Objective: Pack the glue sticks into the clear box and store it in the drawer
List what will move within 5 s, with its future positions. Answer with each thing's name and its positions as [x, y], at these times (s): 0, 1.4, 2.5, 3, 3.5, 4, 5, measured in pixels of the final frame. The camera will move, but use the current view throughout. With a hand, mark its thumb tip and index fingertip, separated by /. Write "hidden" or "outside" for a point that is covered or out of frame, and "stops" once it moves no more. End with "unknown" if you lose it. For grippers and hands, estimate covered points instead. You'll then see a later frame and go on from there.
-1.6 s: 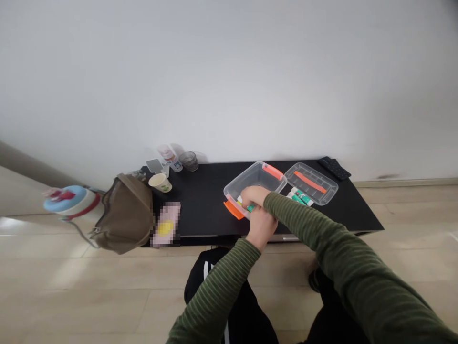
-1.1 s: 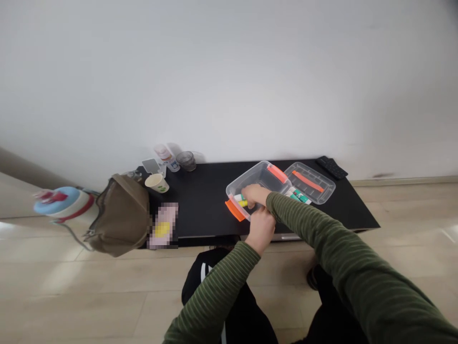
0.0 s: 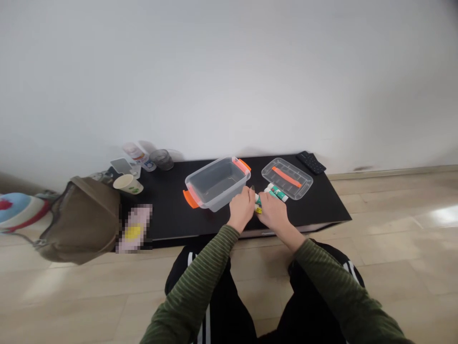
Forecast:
yellow glue stick: [259, 209] [271, 198] stops
yellow glue stick cap: hidden hidden [249, 201] [249, 200] [248, 200] [248, 203] [253, 188]
left hand: [252, 191]/[250, 196] [258, 206]/[254, 194] [263, 212]/[251, 225] [237, 179]/[243, 205] [249, 203]/[250, 199] [247, 206]/[247, 202] [255, 191]/[253, 189]
right hand: [257, 208]/[260, 200] [267, 198]/[275, 191] [271, 234]/[271, 233] [283, 180]/[282, 207] [272, 202]/[274, 202] [270, 206]/[274, 206] [270, 202]/[269, 197]

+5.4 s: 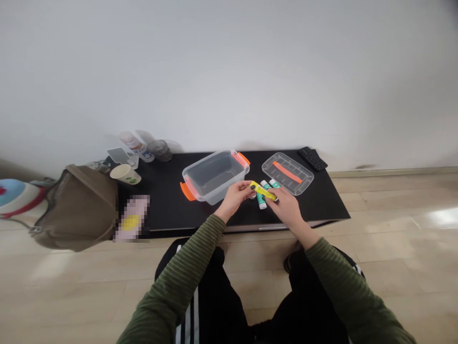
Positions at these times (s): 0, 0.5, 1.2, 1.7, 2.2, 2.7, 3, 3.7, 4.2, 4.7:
yellow glue stick: [265, 192] [265, 195] [277, 188] [270, 191] stops
green and white glue stick: [276, 184] [276, 184] [276, 184] [278, 186] [277, 187] [271, 183] [264, 190] [268, 192] [271, 189] [280, 189]
yellow glue stick cap: [253, 184] [257, 188] [272, 183] [267, 187] stops
white glue stick cap: [253, 195] [253, 195] [253, 194] [253, 199] [251, 192] [250, 182] [253, 183] [255, 186] [263, 181] [274, 183]
left hand: [255, 187]/[254, 185] [258, 190]/[257, 186] [252, 199]/[256, 193] [251, 202]/[254, 199] [253, 196]/[252, 192] [249, 182]/[250, 184] [249, 181]/[250, 183] [254, 184]/[254, 184] [250, 187]/[252, 183] [245, 196]/[247, 192]
right hand: [267, 198]/[266, 192] [265, 203]/[264, 202] [278, 194]/[282, 193] [283, 192]/[282, 190] [280, 194]/[283, 193] [277, 193]/[277, 188] [271, 197]/[268, 190] [272, 198]/[267, 189] [275, 196]/[274, 194] [282, 194]/[285, 192]

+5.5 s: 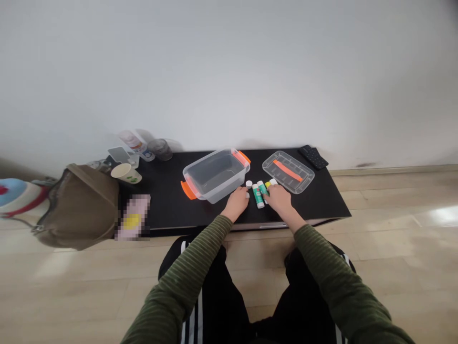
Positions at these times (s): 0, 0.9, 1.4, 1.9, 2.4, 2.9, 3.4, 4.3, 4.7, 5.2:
green and white glue stick: [263, 190] [261, 190] [266, 190] [265, 187] [288, 183] [280, 188] stops
white glue stick cap: [248, 195] [250, 183] [255, 186] [257, 180] [282, 178] [276, 182] stops
left hand: [246, 198]/[248, 193] [248, 181]/[249, 184] [254, 181]/[256, 183] [252, 179]/[253, 178] [250, 186]/[252, 181] [253, 187]/[252, 182] [248, 187]/[252, 183] [245, 178]/[249, 179] [250, 179]/[252, 180] [250, 182]/[255, 179]
right hand: [265, 194]/[267, 193] [266, 197]/[265, 192] [269, 196]/[266, 188] [269, 193]/[268, 192] [290, 187]/[293, 186] [283, 194]/[285, 192] [257, 202]/[259, 197] [260, 199]/[262, 195] [263, 197]/[262, 190] [257, 199]/[255, 199]

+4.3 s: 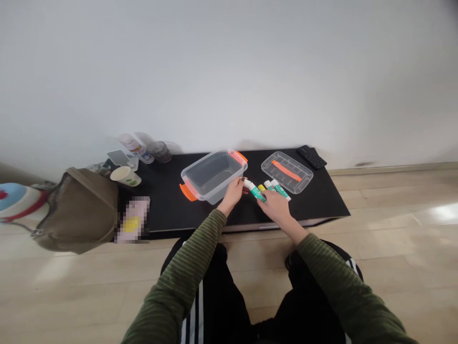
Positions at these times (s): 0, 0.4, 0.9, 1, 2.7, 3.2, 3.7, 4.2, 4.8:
clear plastic box with orange latches: [214, 177] [214, 177] [214, 177] [214, 177] [233, 205] [236, 202] stops
green and white glue stick: [255, 191] [258, 191] [254, 198] [252, 196] [207, 237] [211, 236] [215, 228] [213, 229] [211, 232]
green and white glue stick: [281, 189] [281, 189] [281, 189] [281, 189] [281, 189] [281, 189] [280, 189] [276, 172] [227, 207]
white glue stick cap: [275, 183] [275, 183] [275, 183] [275, 183] [275, 183] [275, 183] [274, 182] [273, 162] [222, 203]
white glue stick cap: [247, 183] [250, 185] [251, 187] [249, 183] [214, 217] [216, 213] stops
left hand: [244, 179]/[248, 180] [249, 180]/[251, 181] [249, 183]/[253, 179] [238, 180]/[242, 174] [206, 212]/[201, 195] [208, 207]/[207, 190] stops
right hand: [259, 199]/[261, 196] [262, 197]/[261, 191] [256, 200]/[254, 200] [256, 198]/[253, 198] [221, 231]/[220, 224] [289, 188]/[285, 188] [285, 196]/[286, 195] [278, 189]/[277, 184] [232, 215]/[233, 208]

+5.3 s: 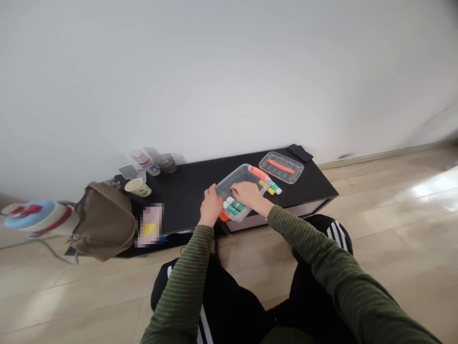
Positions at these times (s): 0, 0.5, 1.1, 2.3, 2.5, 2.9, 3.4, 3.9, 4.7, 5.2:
yellow glue stick: [268, 188] [268, 188] [268, 188] [268, 188] [268, 188] [272, 188] [269, 160] [250, 181] [252, 189] [257, 183]
green and white glue stick: [231, 209] [232, 208] [232, 208] [232, 208] [232, 208] [231, 206] [232, 204] [232, 205] [232, 204] [232, 198]
green and white glue stick: [236, 204] [237, 204] [236, 204] [236, 204] [237, 204] [236, 202] [237, 201] [237, 201] [237, 201] [238, 195]
green and white glue stick: [274, 186] [273, 186] [277, 172] [242, 198] [244, 196] [248, 192] [253, 187] [252, 188] [247, 192] [251, 187]
yellow glue stick cap: hidden hidden hidden hidden hidden hidden [266, 153] [260, 166] [250, 184] [255, 182]
white glue stick cap: hidden hidden [273, 166] [237, 193] [238, 192] [242, 188] [248, 183] [247, 184] [242, 188] [247, 182]
white glue stick cap: [230, 200] [230, 200] [231, 199] [230, 199] [231, 199] [231, 198] [232, 196] [232, 197] [232, 197] [235, 190]
white glue stick cap: [225, 204] [226, 203] [226, 203] [227, 203] [227, 203] [227, 202] [228, 200] [227, 200] [227, 200] [229, 194]
left hand: [219, 197]/[216, 185] [219, 197]/[216, 185] [219, 196]/[216, 185] [220, 196]/[217, 184] [220, 196]/[217, 184] [219, 195]/[217, 183] [220, 193]/[219, 181] [220, 193]/[220, 181] [221, 192]/[220, 180] [221, 184]/[215, 176]
right hand: [237, 192]/[235, 191] [276, 184]/[276, 182] [279, 179]/[280, 178] [250, 179]/[247, 177] [276, 170]/[276, 164] [273, 191]/[274, 187] [275, 171]/[274, 166] [259, 178]/[257, 180] [263, 172]/[262, 173] [291, 185]/[288, 182]

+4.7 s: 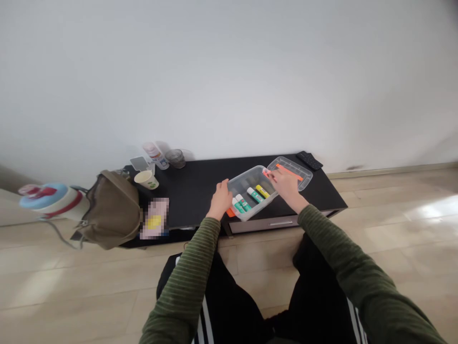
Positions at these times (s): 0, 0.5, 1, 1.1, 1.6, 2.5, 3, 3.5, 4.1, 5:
clear plastic box with orange latches: [253, 192] [254, 189] [256, 187] [256, 187] [261, 189] [264, 189] [264, 189] [264, 189] [263, 189] [260, 190]
clear lid with orange handle: [291, 173] [290, 173] [298, 164] [304, 161] [276, 178] [263, 183] [264, 184] [263, 182] [263, 182] [259, 184]
yellow glue stick: [263, 192] [267, 188] [269, 187] [270, 188] [275, 190] [276, 189] [277, 190] [278, 189] [278, 189] [271, 191]
green and white glue stick: [238, 205] [239, 199] [240, 196] [240, 196] [244, 195] [247, 194] [248, 193] [248, 192] [248, 193] [243, 197]
green and white glue stick: [243, 203] [245, 196] [246, 194] [247, 194] [251, 195] [253, 193] [254, 193] [254, 192] [253, 193] [249, 196]
green and white glue stick: [255, 195] [259, 190] [261, 188] [262, 189] [268, 192] [269, 192] [271, 192] [271, 191] [271, 192] [265, 193]
white glue stick cap: [250, 190] [255, 185] [258, 184] [259, 185] hidden hidden hidden hidden hidden hidden
white glue stick cap: [239, 198] [242, 192] [244, 189] [244, 189] hidden hidden hidden hidden hidden hidden
white glue stick cap: [234, 201] [236, 195] [238, 191] [238, 191] hidden hidden hidden hidden hidden hidden
left hand: [228, 192]/[229, 180] [229, 184]/[224, 175] [231, 179]/[229, 181] [231, 179]/[230, 181] [235, 174]/[236, 176] [240, 178]/[236, 172] [245, 183]/[244, 184] [245, 184]/[245, 186] [242, 184]/[239, 183] [238, 187]/[234, 184]
right hand: [272, 176]/[271, 177] [298, 191]/[295, 189] [311, 169]/[310, 167] [324, 165]/[323, 162] [301, 162]/[300, 167] [282, 163]/[281, 172] unknown

